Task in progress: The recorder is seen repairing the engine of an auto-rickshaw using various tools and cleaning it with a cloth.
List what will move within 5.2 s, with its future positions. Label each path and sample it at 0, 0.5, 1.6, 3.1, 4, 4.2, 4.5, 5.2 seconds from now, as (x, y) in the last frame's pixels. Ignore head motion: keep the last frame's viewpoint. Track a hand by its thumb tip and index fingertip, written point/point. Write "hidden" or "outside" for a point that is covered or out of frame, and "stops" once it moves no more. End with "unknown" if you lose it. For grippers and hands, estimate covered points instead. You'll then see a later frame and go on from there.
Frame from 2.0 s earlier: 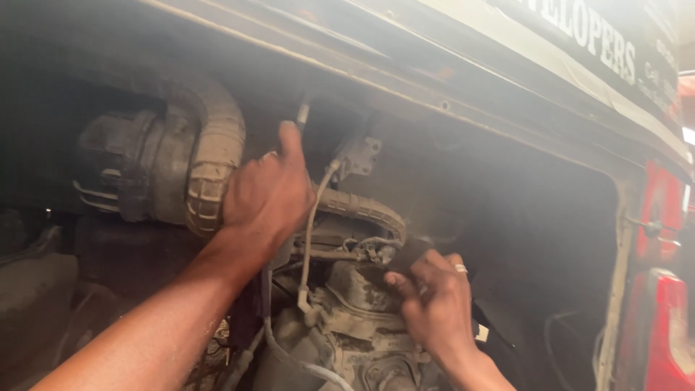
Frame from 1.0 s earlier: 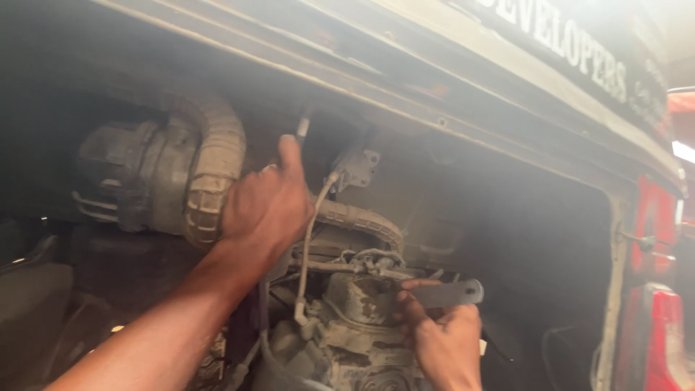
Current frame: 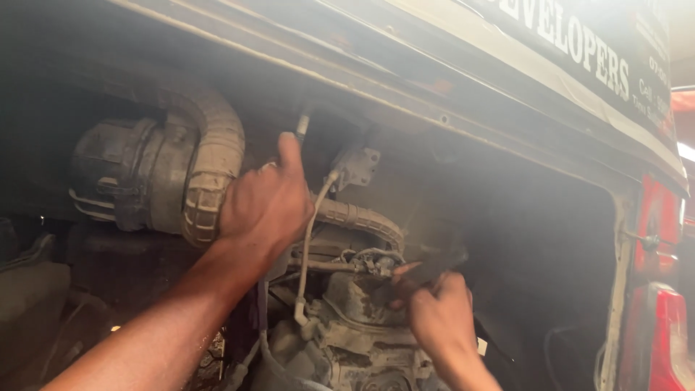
metal hacksaw blade: (421, 275) (425, 268) (426, 273) (404, 259) (433, 289) (436, 288) (425, 286) (387, 250)
right hand: (422, 285)/(403, 270) (419, 278)/(404, 271) (391, 296)/(382, 291) (391, 268)/(387, 267) (402, 291)/(403, 286) (404, 285)/(404, 283) (399, 281)/(401, 282) (393, 261)/(401, 260)

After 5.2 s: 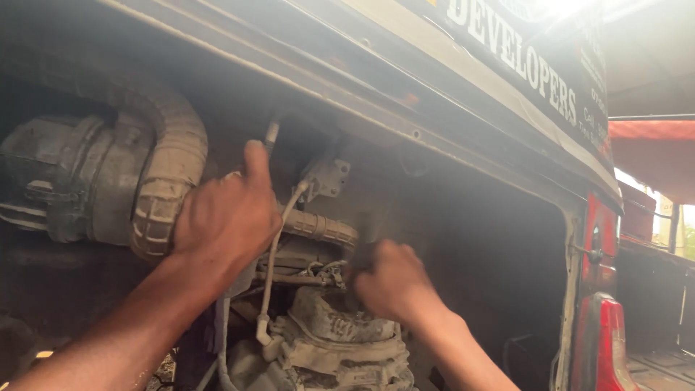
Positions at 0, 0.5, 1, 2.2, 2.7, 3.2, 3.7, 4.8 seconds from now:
metal hacksaw blade: (362, 264) (352, 257) (347, 259) (345, 243) (357, 244) (379, 245) (417, 270) (398, 264)
right hand: (368, 275)/(375, 274) (347, 276)/(353, 283) (338, 268)/(352, 269) (348, 262)/(343, 268) (353, 260)/(358, 261) (376, 265)/(372, 263) (410, 280)/(413, 283) (388, 274)/(403, 283)

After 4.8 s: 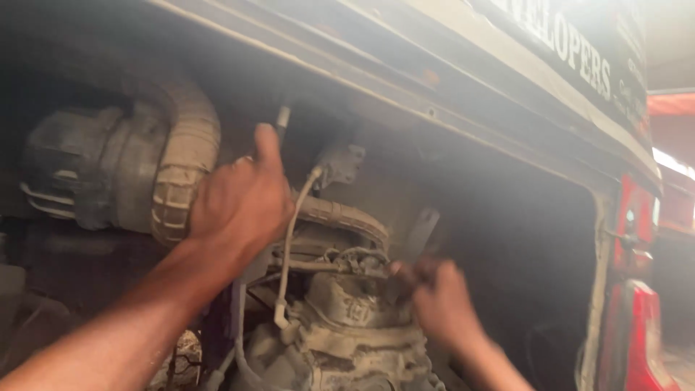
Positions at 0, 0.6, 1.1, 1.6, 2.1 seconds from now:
metal hacksaw blade: (413, 250) (423, 275) (438, 290) (442, 316) (435, 314)
left hand: (276, 174)/(258, 141) (280, 180)/(256, 141) (283, 180)/(250, 130) (284, 175)/(248, 125) (282, 170)/(249, 121)
right hand: (402, 260)/(418, 269) (396, 281)/(401, 295) (404, 298)/(416, 325) (403, 312)/(405, 332) (408, 306)/(412, 334)

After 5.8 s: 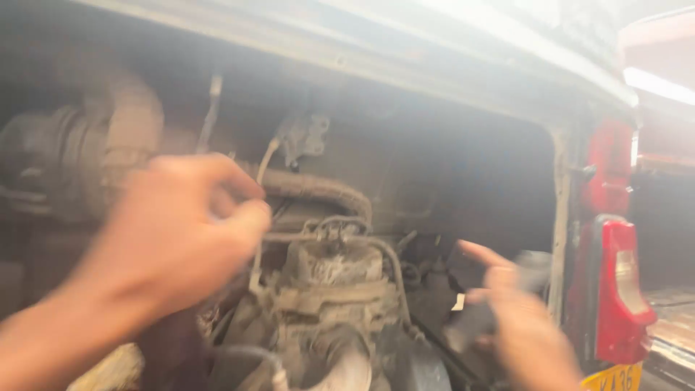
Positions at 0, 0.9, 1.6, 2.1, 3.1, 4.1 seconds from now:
metal hacksaw blade: (500, 298) (420, 243) (413, 241) (390, 248) (400, 229) (421, 275)
dark purple cloth: (172, 348) (172, 348) (308, 262) (272, 257) (257, 264) (281, 252)
left hand: (232, 213)/(232, 194) (263, 188)/(258, 179) (315, 253)/(312, 241) (265, 253)/(271, 251) (272, 232)/(278, 233) (298, 253)/(298, 234)
right hand: (517, 272)/(487, 265) (397, 247)/(397, 240) (390, 238)/(395, 239) (378, 245)/(382, 243) (374, 231)/(379, 232) (390, 254)/(399, 257)

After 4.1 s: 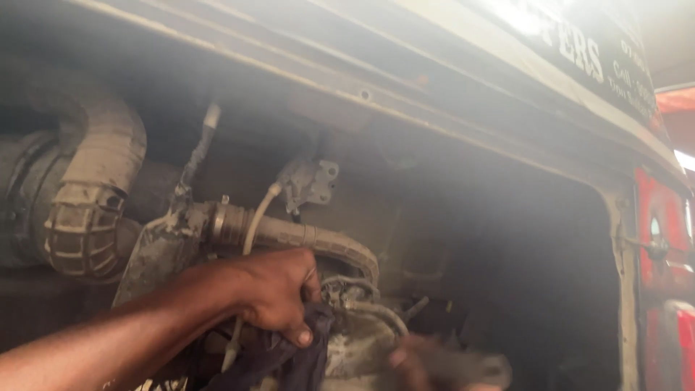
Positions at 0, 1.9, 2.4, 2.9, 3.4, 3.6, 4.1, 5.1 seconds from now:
metal hacksaw blade: (451, 366) (440, 370) (422, 389) (435, 381) (450, 377) (448, 383) (465, 373) (424, 321)
dark purple cloth: (289, 356) (292, 361) (295, 361) (294, 362) (298, 366) (296, 368) (302, 362) (307, 364)
left hand: (307, 343)/(307, 311) (315, 349)/(314, 317) (319, 351)/(317, 319) (318, 352)/(316, 305) (319, 352)/(319, 309) (321, 353)/(323, 310) (324, 349)/(324, 302) (323, 357)/(325, 314)
right hand: (414, 336)/(423, 339) (406, 382)/(412, 378) (400, 366)/(405, 359) (401, 366)/(407, 363) (393, 363)/(410, 359) (395, 361)/(412, 361) (408, 348)/(423, 348) (411, 325)/(417, 336)

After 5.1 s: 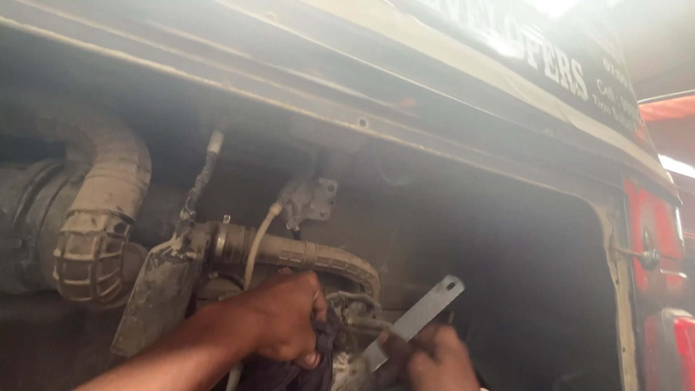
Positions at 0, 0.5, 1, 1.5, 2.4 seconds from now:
metal hacksaw blade: (414, 321) (430, 295) (418, 321) (388, 285) (374, 277)
left hand: (314, 364)/(315, 320) (312, 362)/(311, 321) (305, 355)/(307, 318) (306, 367)/(309, 322) (298, 341)/(290, 308)
right hand: (401, 326)/(408, 336) (389, 324)/(407, 330) (383, 337)/(404, 339) (378, 309)/(397, 302) (382, 314)/(375, 311)

